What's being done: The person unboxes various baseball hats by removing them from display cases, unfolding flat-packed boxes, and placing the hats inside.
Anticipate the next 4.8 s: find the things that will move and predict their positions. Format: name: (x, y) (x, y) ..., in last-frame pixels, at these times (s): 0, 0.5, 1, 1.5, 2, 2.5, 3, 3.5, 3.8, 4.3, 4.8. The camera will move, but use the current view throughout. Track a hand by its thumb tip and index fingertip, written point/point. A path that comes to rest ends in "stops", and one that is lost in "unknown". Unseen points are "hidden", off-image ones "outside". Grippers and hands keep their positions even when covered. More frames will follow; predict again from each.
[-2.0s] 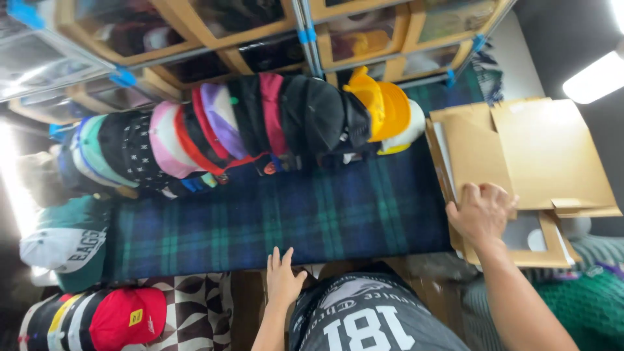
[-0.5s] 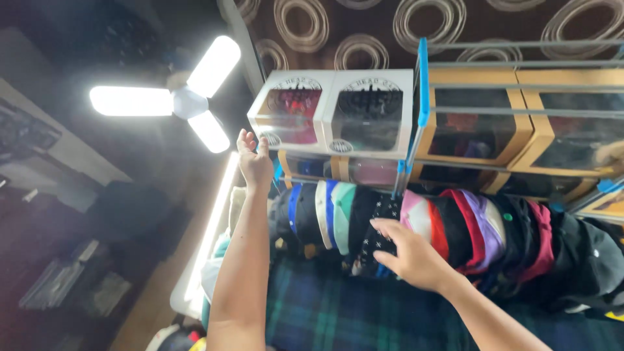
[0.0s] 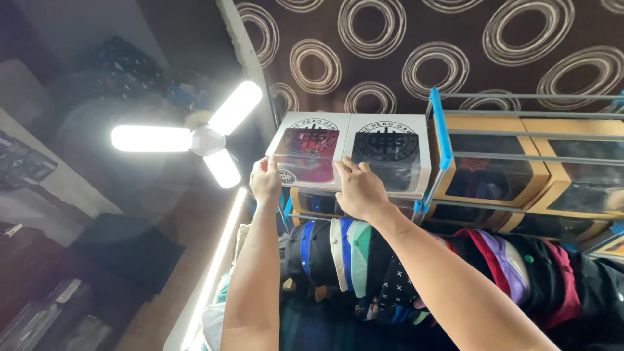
white window cap box: (309, 149) (298, 160) (311, 268) outside outside outside outside outside outside outside outside
maroon baseball cap: (310, 156) (301, 169) (320, 281) outside outside outside outside outside outside outside outside
left hand: (272, 157)/(269, 159) (266, 174)/(260, 182) (278, 319)/(243, 286) outside outside outside outside outside outside outside outside
right hand: (339, 196)/(338, 163) (335, 205)/(332, 170) (370, 303)/(374, 244) outside outside outside outside outside outside outside outside

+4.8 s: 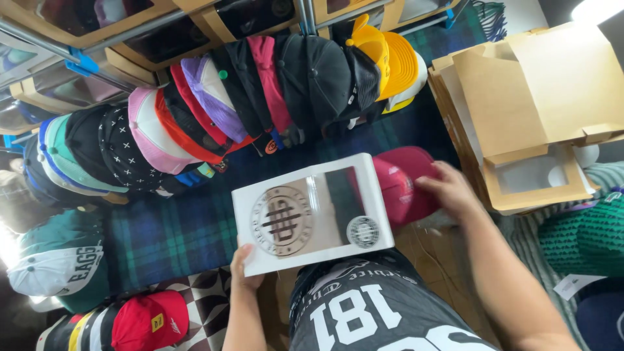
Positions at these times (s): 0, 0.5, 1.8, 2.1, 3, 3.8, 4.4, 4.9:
white window cap box: (310, 214) (278, 244) (295, 206) (289, 208) (262, 217) (242, 241) (264, 210) (331, 143)
maroon baseball cap: (402, 185) (409, 52) (384, 69) stops
left hand: (250, 247)/(258, 231) (245, 276)/(249, 250) (291, 218)/(275, 194) (278, 213)/(267, 189) (221, 205)/(232, 207) (194, 232)/(183, 227) (214, 189)/(189, 179) (290, 185)/(269, 172)
right hand: (417, 181)/(429, 163) (433, 46)/(441, 26) (291, 210)/(314, 167) (286, 210)/(302, 173) (300, 213)/(300, 207) (268, 255)/(253, 207) (311, 205)/(316, 195) (382, 201)/(389, 189)

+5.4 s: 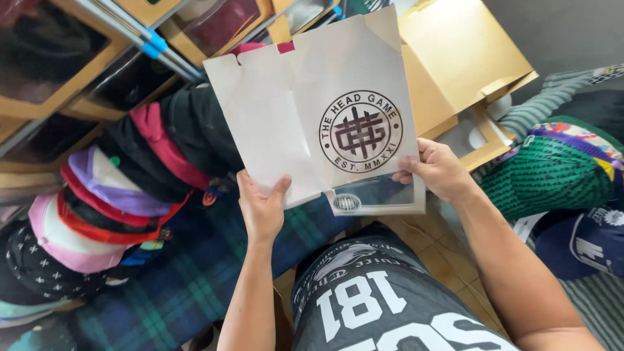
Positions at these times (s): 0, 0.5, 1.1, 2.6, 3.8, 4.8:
white window cap box: (322, 112) (384, 95) (449, 67) (372, 124) stops
white window cap box: outside outside outside outside outside (232, 275)
dark gray baseball cap: hidden hidden hidden outside outside (221, 284)
left hand: (288, 173)/(260, 174) (325, 145)/(303, 130) (320, 216)/(305, 192) (156, 286)/(155, 283) outside (248, 321)/(187, 300)
right hand: (390, 160)/(395, 156) (460, 125)/(462, 128) (425, 132)/(417, 107) (319, 231)/(302, 208) outside/(53, 305) (252, 300)/(251, 227)

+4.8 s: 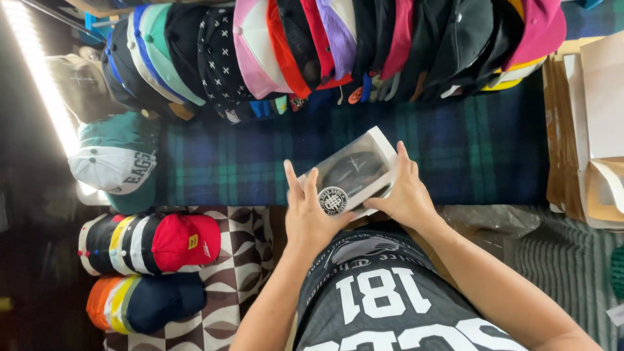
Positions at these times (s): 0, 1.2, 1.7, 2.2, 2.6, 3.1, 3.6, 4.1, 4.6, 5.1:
white window cap box: (349, 175) (379, 201) (340, 190) (295, 169) (295, 169) (295, 169) (295, 169) (324, 161) (354, 165) (362, 165)
dark gray baseball cap: (351, 174) (375, 201) (414, 160) (360, 129) (95, 163) (86, 81) (86, 87) stops
left hand: (352, 220)/(314, 168) (328, 200)/(305, 180) (275, 207)/(283, 188) (199, 188)/(209, 155) (72, 178)/(51, 168) (73, 91)/outside (191, 146)/(188, 141) (281, 176)/(287, 169) (309, 186)/(288, 172) (341, 183)/(319, 165)
right hand: (365, 205)/(403, 142) (397, 188)/(410, 180) (445, 156)/(441, 152) (355, 140)/(372, 136) (214, 182)/(215, 157) (270, 180)/(274, 168) (347, 164)/(355, 161) (358, 164)/(357, 161) (424, 160)/(436, 144) (362, 179)/(367, 135)

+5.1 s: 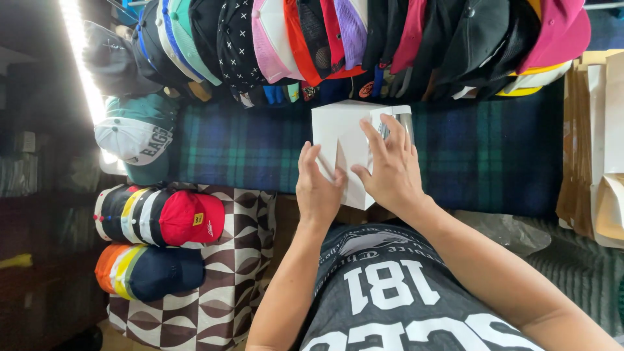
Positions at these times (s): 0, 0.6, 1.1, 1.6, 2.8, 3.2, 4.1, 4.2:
white window cap box: (356, 151) (356, 160) (358, 154) (347, 146) (309, 134) (345, 137) (529, 86) (553, 78)
left hand: (336, 169)/(315, 147) (342, 168)/(329, 142) (340, 145)/(339, 125) (319, 126)/(326, 105) (275, 121)/(253, 117) (299, 149)/(290, 133) (427, 88)/(409, 77) (441, 85)/(421, 74)
right hand: (354, 165)/(361, 120) (364, 182)/(369, 137) (366, 169)/(377, 134) (379, 157)/(387, 151) (379, 135)/(394, 136) (432, 141)/(434, 139) (554, 161)/(551, 156) (565, 160)/(561, 154)

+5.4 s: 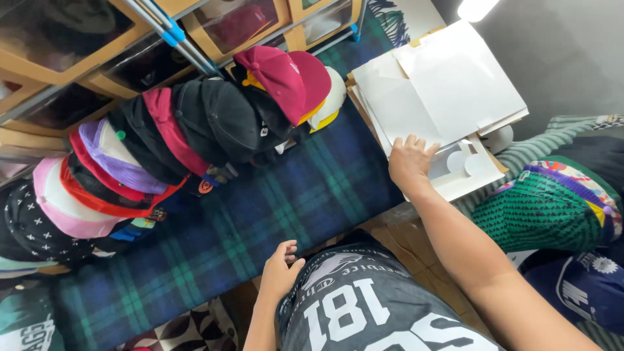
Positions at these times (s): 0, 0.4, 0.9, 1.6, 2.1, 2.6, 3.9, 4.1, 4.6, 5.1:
white window cap box: (441, 102) (437, 102) (409, 112) (319, 148) stops
brown window box with black cap: hidden hidden outside outside outside outside (39, 316) (151, 292) (186, 273) (198, 272)
left hand: (302, 260)/(296, 242) (292, 267)/(285, 250) (268, 277)/(261, 261) (159, 278)/(160, 265) outside outside outside (135, 332)/(98, 298) (201, 309)/(150, 287) (218, 313)/(158, 287)
right hand: (403, 159)/(401, 151) (393, 158)/(405, 134) (386, 150)/(414, 126) (271, 238)/(273, 214) outside outside/(7, 50) (147, 267)/(162, 253) (203, 248)/(214, 244) (217, 262)/(209, 225) (240, 271)/(227, 227)

